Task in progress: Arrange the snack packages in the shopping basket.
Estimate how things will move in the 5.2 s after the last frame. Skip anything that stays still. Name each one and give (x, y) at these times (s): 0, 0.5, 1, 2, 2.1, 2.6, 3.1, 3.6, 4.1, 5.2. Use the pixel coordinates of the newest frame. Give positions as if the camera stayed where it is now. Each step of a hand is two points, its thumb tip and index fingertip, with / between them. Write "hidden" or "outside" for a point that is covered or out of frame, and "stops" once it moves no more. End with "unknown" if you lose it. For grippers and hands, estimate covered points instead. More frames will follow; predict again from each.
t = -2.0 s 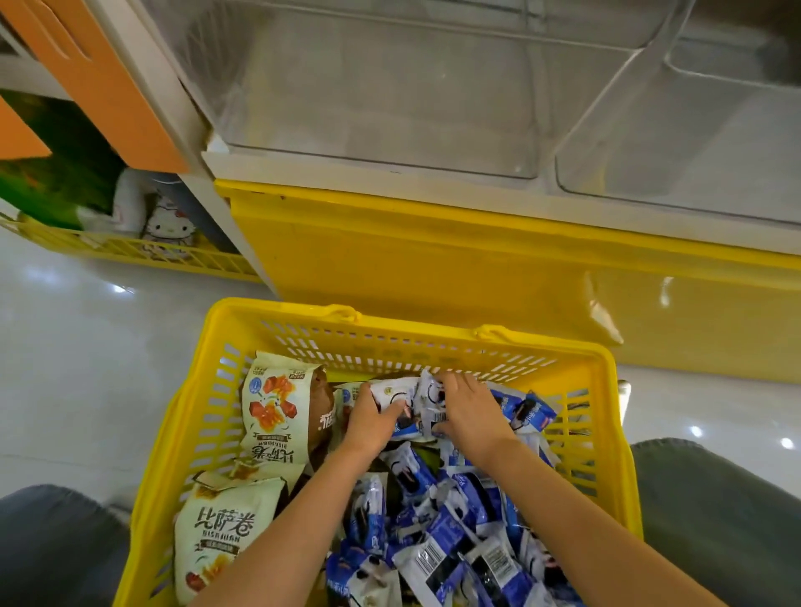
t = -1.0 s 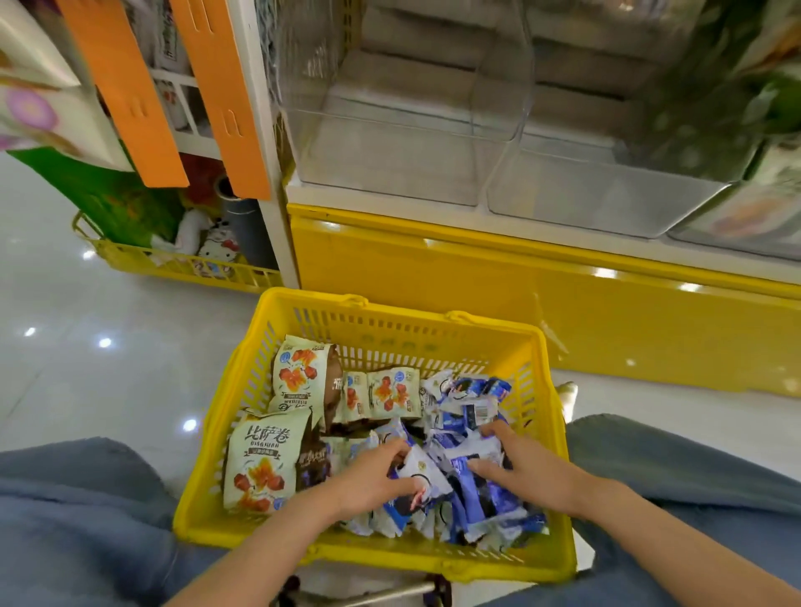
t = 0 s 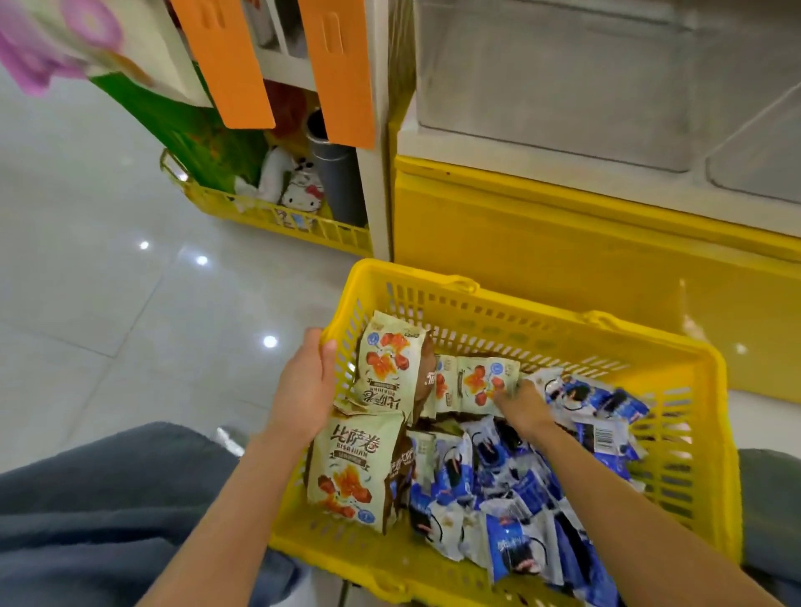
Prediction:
pale green and brown snack bag: (487, 383) (490, 372) (435, 387) (387, 349) (387, 349) (387, 349) (387, 349) (387, 349) (387, 349) hidden
pale green and brown snack bag: hidden hidden (513, 398) (513, 398) (513, 398) (513, 398) (513, 398) (529, 371) (491, 394) (394, 324)
left hand: (333, 337)/(333, 342) (332, 335)/(331, 347) (445, 395)/(427, 327) (317, 358)/(323, 365) (315, 347)/(323, 326) (501, 384)/(500, 367) (499, 389)/(501, 405) (508, 352)/(503, 365) (483, 334)/(482, 348) (320, 351)/(320, 343)
right hand: (493, 385)/(505, 391) (495, 365)/(512, 357) (447, 319)/(441, 325) (446, 364)/(455, 345) (525, 368)/(527, 360) (564, 398)/(591, 370) (569, 390)/(586, 372) (562, 393)/(567, 382) (485, 410)/(495, 345) (479, 403)/(473, 379)

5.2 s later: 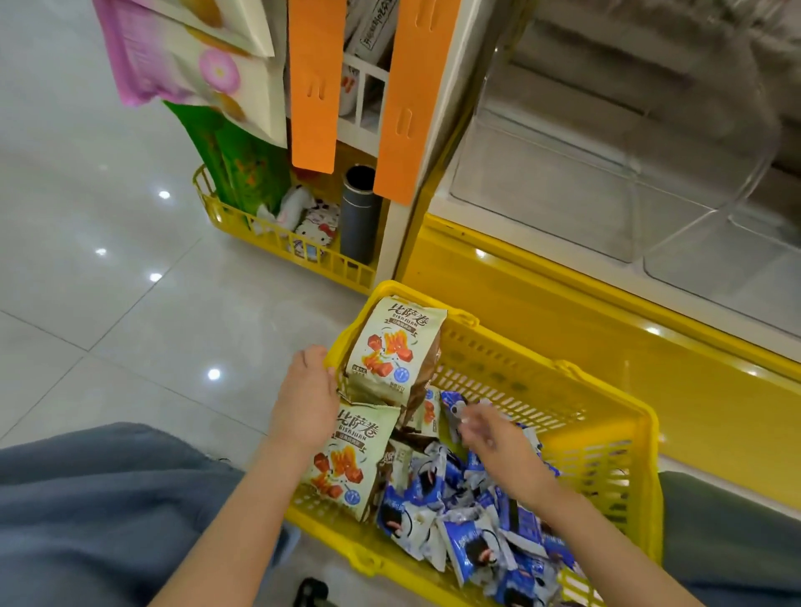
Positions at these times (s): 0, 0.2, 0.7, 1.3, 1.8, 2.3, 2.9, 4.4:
blue and white cookie packet: hidden hidden hidden hidden hidden (469, 547) (474, 491) (500, 409)
left hand: (329, 362)/(328, 356) (397, 375)/(405, 368) (492, 551)/(464, 500) (490, 438)/(463, 408) (493, 453)/(480, 423) (471, 559)/(469, 500) (481, 510)/(466, 460) (513, 408)/(479, 392)
right hand: (461, 426)/(456, 406) (496, 509)/(492, 470) (500, 528)/(514, 475) (537, 438)/(551, 433) (536, 476)/(554, 458) (536, 455)/(551, 428) (532, 528)/(542, 497) (549, 418)/(573, 413)

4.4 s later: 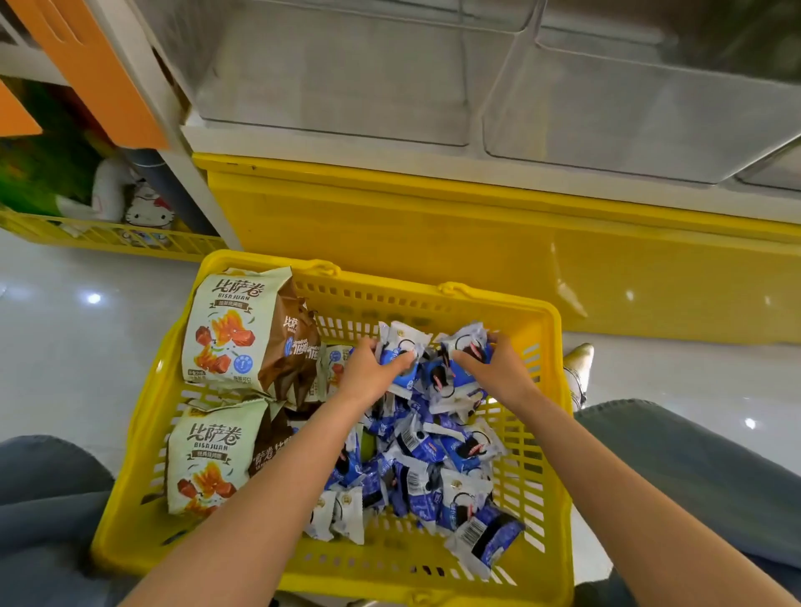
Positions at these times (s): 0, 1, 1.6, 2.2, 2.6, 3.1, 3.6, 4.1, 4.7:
blue and white cookie packet: (484, 539) (475, 539) (447, 379) (445, 345) (445, 345) (445, 345) (445, 345) (445, 345) hidden
blue and white cookie packet: (340, 514) (347, 505) (341, 443) (324, 437) (278, 431) (265, 432) (259, 435) (382, 367) (348, 354)
handful of blue and white cookie packets: hidden hidden hidden (330, 500) (330, 500) (330, 500) (320, 482) (494, 391) (470, 391)
left hand: (412, 349)/(381, 339) (362, 495)/(372, 488) (329, 400)/(334, 413) (328, 422)/(328, 401) (279, 413)/(277, 391) (259, 418)/(256, 392) (253, 424)/(250, 398) (390, 356)/(376, 359) (276, 359)/(288, 336)
right hand: (451, 349)/(483, 331) (464, 535)/(453, 521) (431, 386)/(444, 365) (388, 427)/(388, 409) (352, 416)/(363, 413) (340, 455)/(336, 415) (308, 501)/(333, 437) (484, 399)/(516, 359) (367, 473)/(360, 436)

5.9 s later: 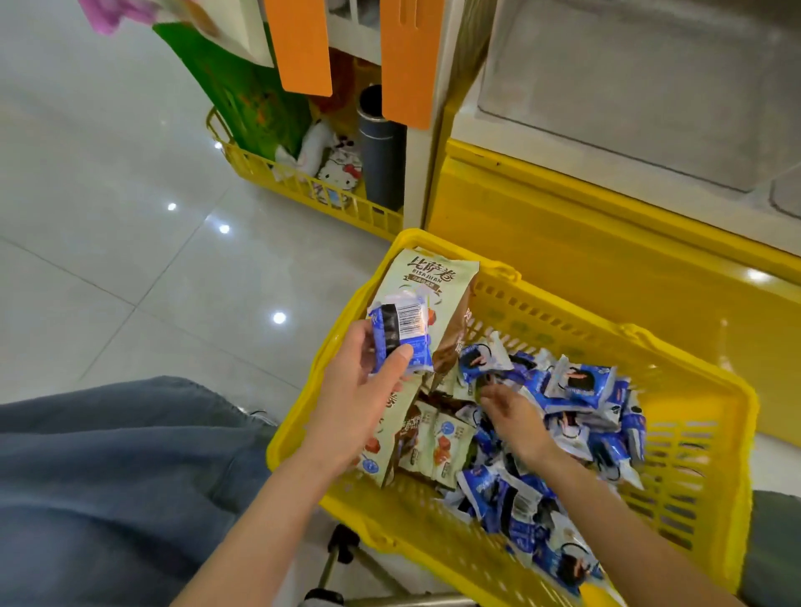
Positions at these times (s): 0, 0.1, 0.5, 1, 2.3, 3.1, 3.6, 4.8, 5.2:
pale green and brown snack bag: hidden hidden hidden hidden hidden (563, 504) (594, 531) (357, 425) (357, 425)
blue and white cookie packet: (400, 332) (399, 324) (407, 317) (450, 349) (515, 446) (496, 438) (505, 442) (340, 425) (501, 414)
left hand: (409, 346)/(404, 322) (407, 339)/(403, 318) (410, 336)/(404, 314) (450, 365)/(445, 336) (525, 451)/(508, 417) (500, 442)/(489, 412) (510, 443)/(495, 404) (384, 402)/(367, 352) (511, 405)/(491, 364)
right hand: (483, 397)/(479, 391) (473, 409)/(469, 400) (474, 420)/(469, 402) (485, 439)/(494, 430) (535, 478)/(580, 465) (571, 481)/(585, 456) (610, 482)/(599, 477) (470, 471)/(477, 464) (479, 509)/(514, 469)

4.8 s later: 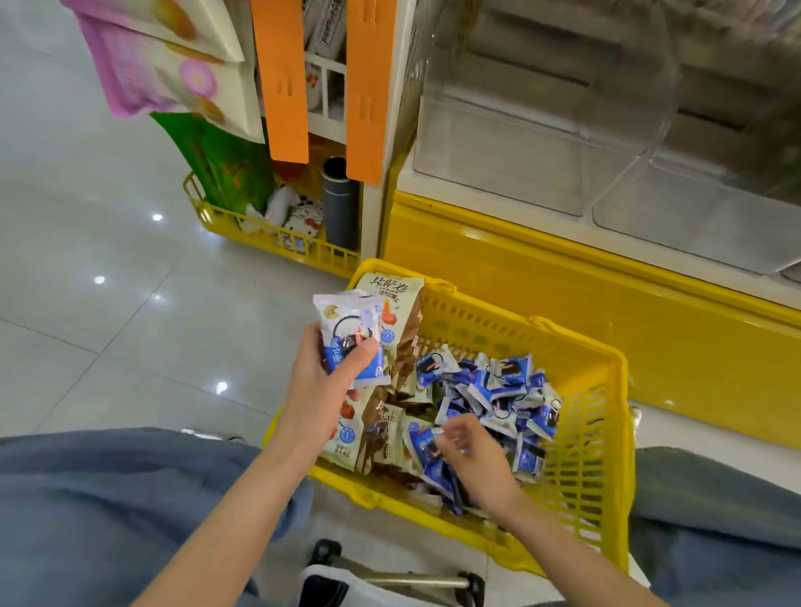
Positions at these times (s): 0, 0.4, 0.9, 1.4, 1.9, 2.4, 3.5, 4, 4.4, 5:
blue and white cookie packet: (352, 338) (438, 356) (443, 367) (451, 378) (456, 396) (459, 400) (468, 433) (469, 446) hidden hidden
left hand: (373, 342)/(355, 319) (456, 359)/(440, 332) (458, 373)/(446, 348) (468, 380)/(454, 356) (469, 395)/(459, 379) (471, 398)/(460, 386) (496, 457)/(466, 426) (479, 452)/(475, 434) (441, 442)/(431, 417) (439, 423)/(431, 406)
right hand: (435, 435)/(439, 429) (446, 489)/(472, 456) (459, 487)/(464, 463) (501, 470)/(509, 454) (505, 469)/(512, 447) (526, 441)/(524, 435) (480, 426)/(473, 427) (524, 442)/(531, 433) (467, 419)/(462, 402) (464, 421)/(484, 421)

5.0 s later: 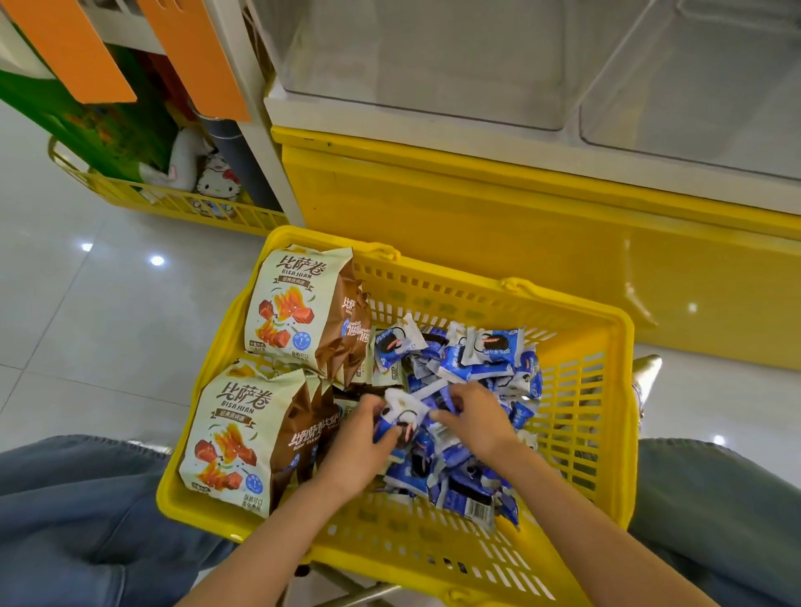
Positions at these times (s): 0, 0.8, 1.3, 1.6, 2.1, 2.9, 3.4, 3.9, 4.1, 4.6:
blue and white cookie packet: (399, 340) (399, 340) (399, 340) (399, 340) (399, 340) (399, 340) (399, 340) (410, 333) (412, 339) (431, 358)
blue and white cookie packet: hidden hidden (418, 431) (400, 400) (356, 402) (367, 402) (486, 417) hidden hidden hidden
left hand: (399, 421)/(390, 398) (365, 371)/(378, 342) (210, 376)/(213, 373) (287, 416)/(291, 380) (364, 389)/(350, 371) (375, 389)/(369, 371) (492, 407)/(473, 394) (420, 340)/(400, 308) (426, 351)/(404, 317) (422, 329)/(427, 341)
right hand: (432, 410)/(453, 414) (445, 409)/(440, 376) (429, 431)/(425, 413) (406, 397)/(399, 382) (412, 398)/(402, 380) (398, 488)/(414, 456) (520, 397)/(534, 378) (477, 356)/(480, 327) (476, 359)/(488, 327) (529, 369)/(544, 353)

